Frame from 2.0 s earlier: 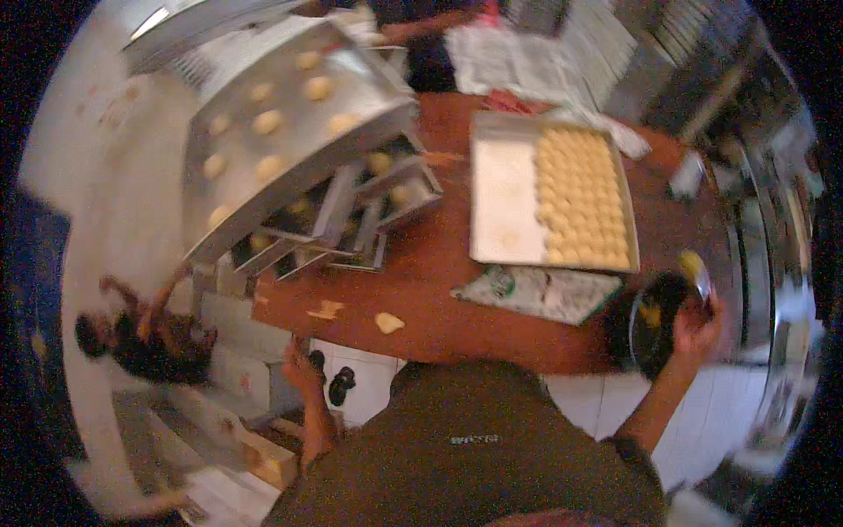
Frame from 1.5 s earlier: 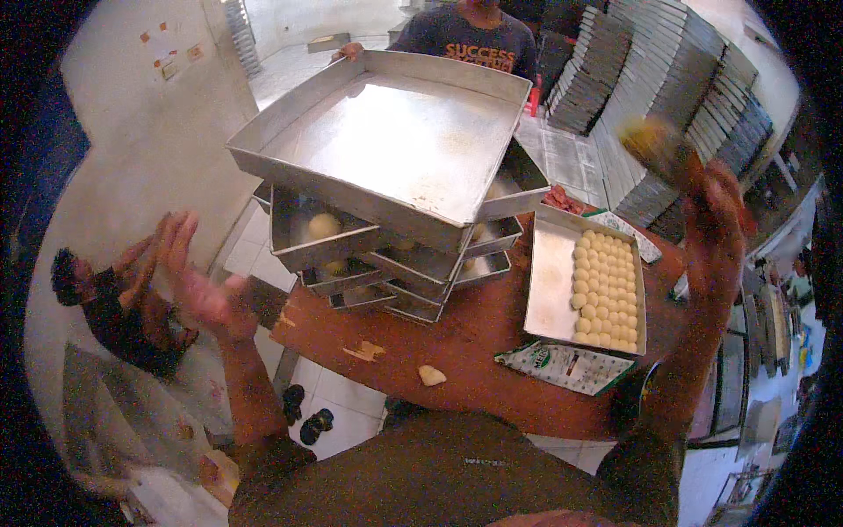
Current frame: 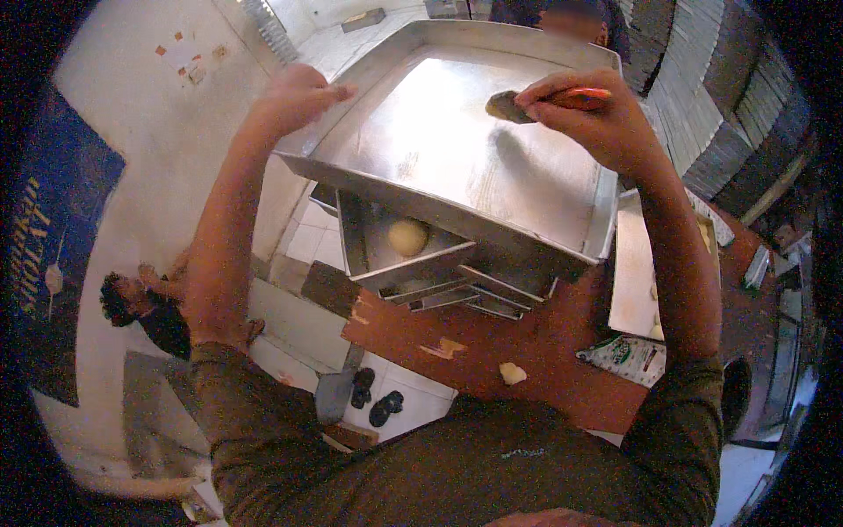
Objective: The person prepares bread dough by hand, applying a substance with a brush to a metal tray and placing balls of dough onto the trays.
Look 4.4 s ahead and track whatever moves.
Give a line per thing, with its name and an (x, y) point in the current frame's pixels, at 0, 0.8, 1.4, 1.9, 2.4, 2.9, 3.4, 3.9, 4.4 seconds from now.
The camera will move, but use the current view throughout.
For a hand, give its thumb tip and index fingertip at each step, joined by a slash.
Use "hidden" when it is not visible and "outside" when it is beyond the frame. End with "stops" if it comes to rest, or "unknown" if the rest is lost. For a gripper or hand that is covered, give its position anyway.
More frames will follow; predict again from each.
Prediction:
pastry brush with orange handle: (543, 103) (533, 103) (536, 103) (538, 89) (539, 76) (540, 64) (468, 69) (477, 72) (449, 78)
left hand: (349, 95)/(323, 99) (420, 54)/(417, 54) (242, 181)/(243, 177) (340, 375)/(326, 376) (337, 373)/(331, 365) (313, 260)/(297, 243) (393, 92)/(396, 77) (173, 191)/(172, 175) (388, 405)/(379, 403)

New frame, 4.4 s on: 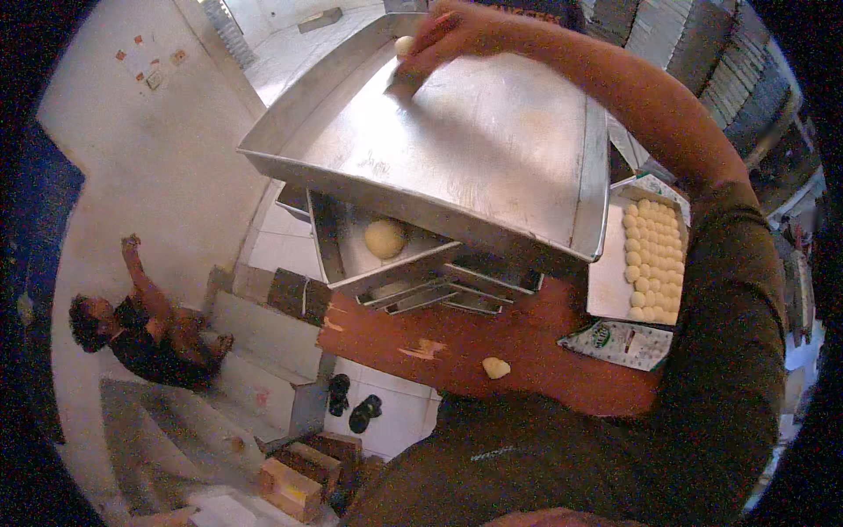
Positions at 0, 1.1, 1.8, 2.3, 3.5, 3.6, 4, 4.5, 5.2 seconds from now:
pastry brush with orange handle: (415, 69) (578, 171) (737, 357) (717, 358) (711, 412) (728, 377) (710, 344) (711, 355) (711, 355)
white and green piping bag: (619, 344) (619, 344) (619, 344) (619, 344) (619, 344) (619, 344) (619, 344) (619, 344) (635, 362)
left hand: (367, 412)/(359, 411) (424, 217)/(366, 191) (439, 382)/(405, 360) (537, 107)/(539, 90) (412, 324)/(405, 320) (410, 346)/(403, 344) (423, 401)/(419, 401) (429, 393)/(420, 389) (488, 357)/(484, 342)
right hand: (426, 76)/(414, 73) (581, 209)/(555, 193) (734, 352)/(736, 364) (714, 354)/(717, 367) (727, 407)/(719, 416) (732, 365)/(727, 380) (704, 339)/(709, 342) (562, 351)/(563, 337) (573, 352)/(581, 320)

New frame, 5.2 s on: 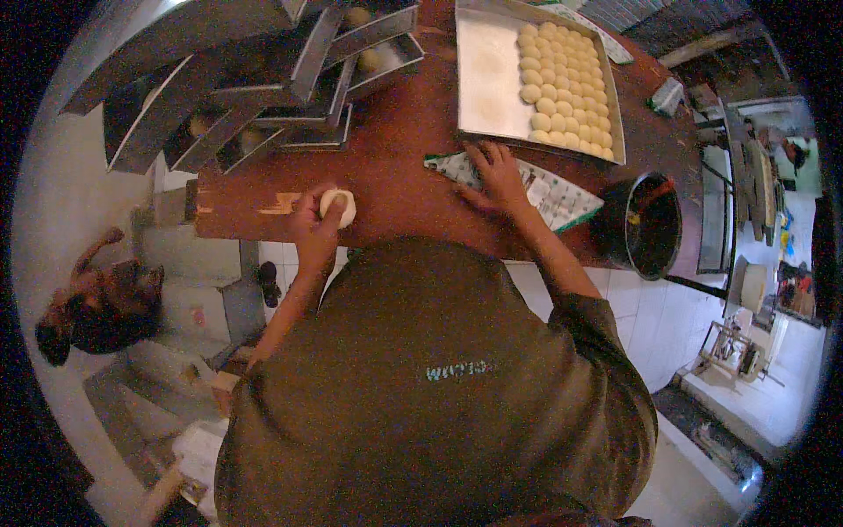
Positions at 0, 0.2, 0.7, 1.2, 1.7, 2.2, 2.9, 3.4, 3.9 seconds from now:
white and green piping bag: (533, 191) (526, 191) (467, 208) (525, 188) (501, 200) stops
piece of bread dough: (337, 207) (343, 179) (365, 203) (377, 173) (331, 172) (362, 211) (374, 202) (331, 229) hidden
left hand: (344, 196)/(341, 181) (357, 185)/(349, 168) (375, 201)/(371, 186) (305, 153)/(392, 138) (314, 166)/(331, 149) (370, 197)/(372, 173) (379, 182)/(372, 160) (354, 201)/(349, 190) (336, 302)/(305, 301)
right hand: (463, 183)/(466, 144) (448, 176)/(447, 144) (420, 173)/(430, 154) (428, 167)/(427, 135) (409, 172)/(398, 125) (382, 187)/(372, 165) (391, 190)/(377, 166) (357, 224)/(341, 200) (382, 205)/(377, 192)

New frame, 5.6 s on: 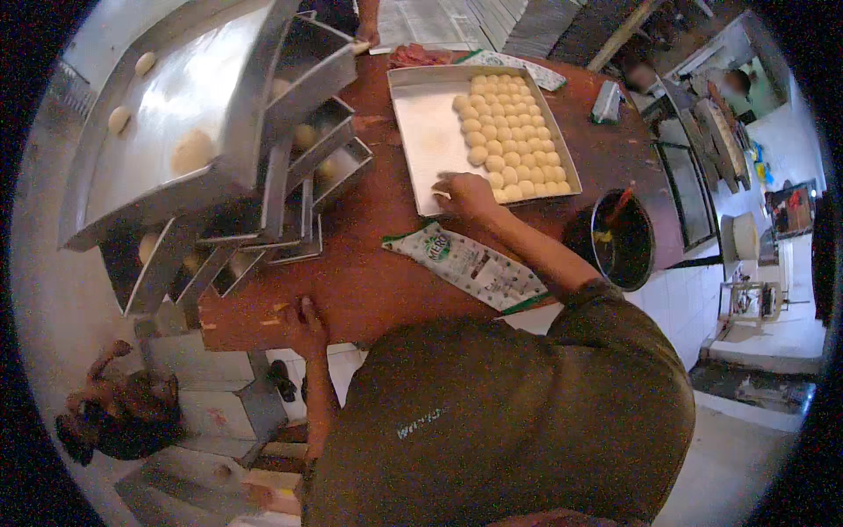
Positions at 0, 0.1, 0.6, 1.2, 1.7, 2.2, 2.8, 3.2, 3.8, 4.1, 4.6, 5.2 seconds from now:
white and green piping bag: (472, 266) (472, 266) (472, 266) (481, 261) (466, 279) (454, 271) (464, 241) (491, 244) stops
piece of bread dough: (443, 195) (436, 197) (371, 217) (330, 312) (353, 295) (362, 270) (353, 264) (321, 271) (357, 293) (368, 295) (355, 295) (329, 315)
left hand: (310, 301)/(299, 301) (308, 303)/(296, 304) (323, 271)/(336, 259) (336, 324)/(319, 301) (350, 292)/(340, 283) (318, 277)/(356, 253) (295, 284)/(343, 256) (290, 294)/(309, 271) (357, 292)/(346, 274) (377, 302)/(362, 278) (364, 298)/(350, 279) (342, 305)/(328, 294)
right hand: (448, 169)/(444, 165) (447, 190)/(443, 185) (383, 237)/(376, 224) (420, 259)/(416, 222) (408, 261)/(410, 234) (396, 263)/(404, 244) (405, 261)/(415, 241) (375, 273)/(366, 247) (370, 294)/(360, 279) (387, 300)/(374, 284) (379, 304)/(364, 292) (336, 338)/(316, 318)

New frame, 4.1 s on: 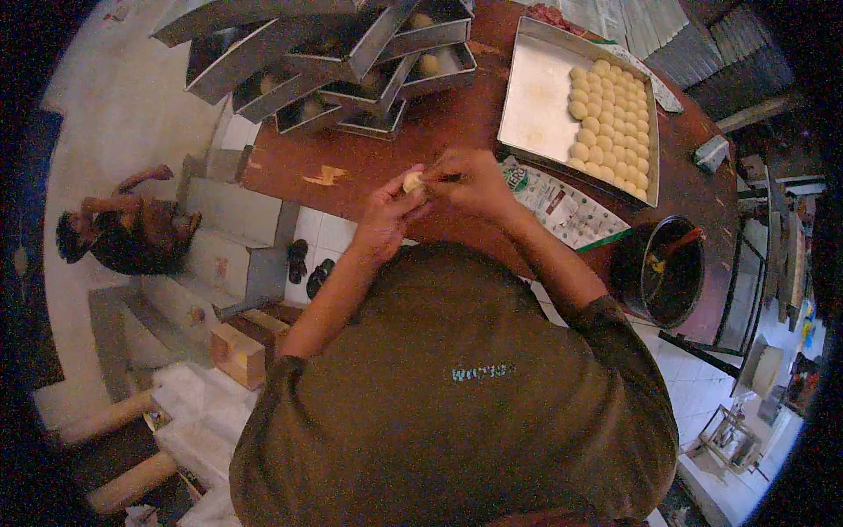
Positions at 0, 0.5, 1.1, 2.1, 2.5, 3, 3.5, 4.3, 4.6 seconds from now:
piece of bread dough: (415, 182) (403, 169) (370, 187) (411, 187) (389, 208) outside outside hidden hidden
piece of bread dough: hidden hidden hidden hidden hidden hidden hidden (399, 149) (357, 195)
left hand: (420, 191)/(418, 168) (410, 175)/(406, 158) (388, 188)/(380, 174) (341, 166)/(334, 168) (344, 169)/(330, 164) (342, 167)/(335, 168) (349, 180)/(334, 170) (394, 164)/(404, 153) (350, 201)/(354, 186)
right hand: (430, 191)/(426, 172) (420, 185)/(412, 168) (365, 203)/(357, 175) (411, 194)/(413, 184) (397, 217)/(378, 208) outside outside (404, 167)/(419, 153) (486, 199)/(484, 165)

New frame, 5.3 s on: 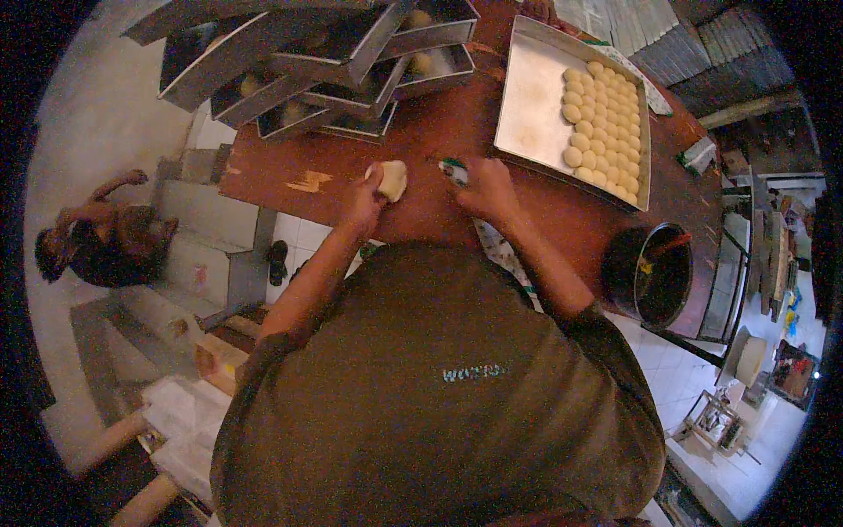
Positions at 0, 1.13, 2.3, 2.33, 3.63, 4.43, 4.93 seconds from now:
white and green piping bag: (491, 231) (538, 232) stops
piece of bread dough: (390, 179) (398, 175) (393, 162) (381, 167) (418, 204) (417, 222) outside
left hand: (389, 175)/(393, 171) (391, 182)/(399, 165) (409, 168)/(412, 141) (407, 165)/(411, 143) (353, 317)/(320, 323) (339, 179)/(333, 173) (358, 178)/(350, 179)
right hand: (449, 183)/(461, 173) (413, 186)/(405, 162) (412, 176)/(409, 161) (407, 187)/(403, 169) (409, 201)/(411, 192) (427, 217)/(406, 202) outside

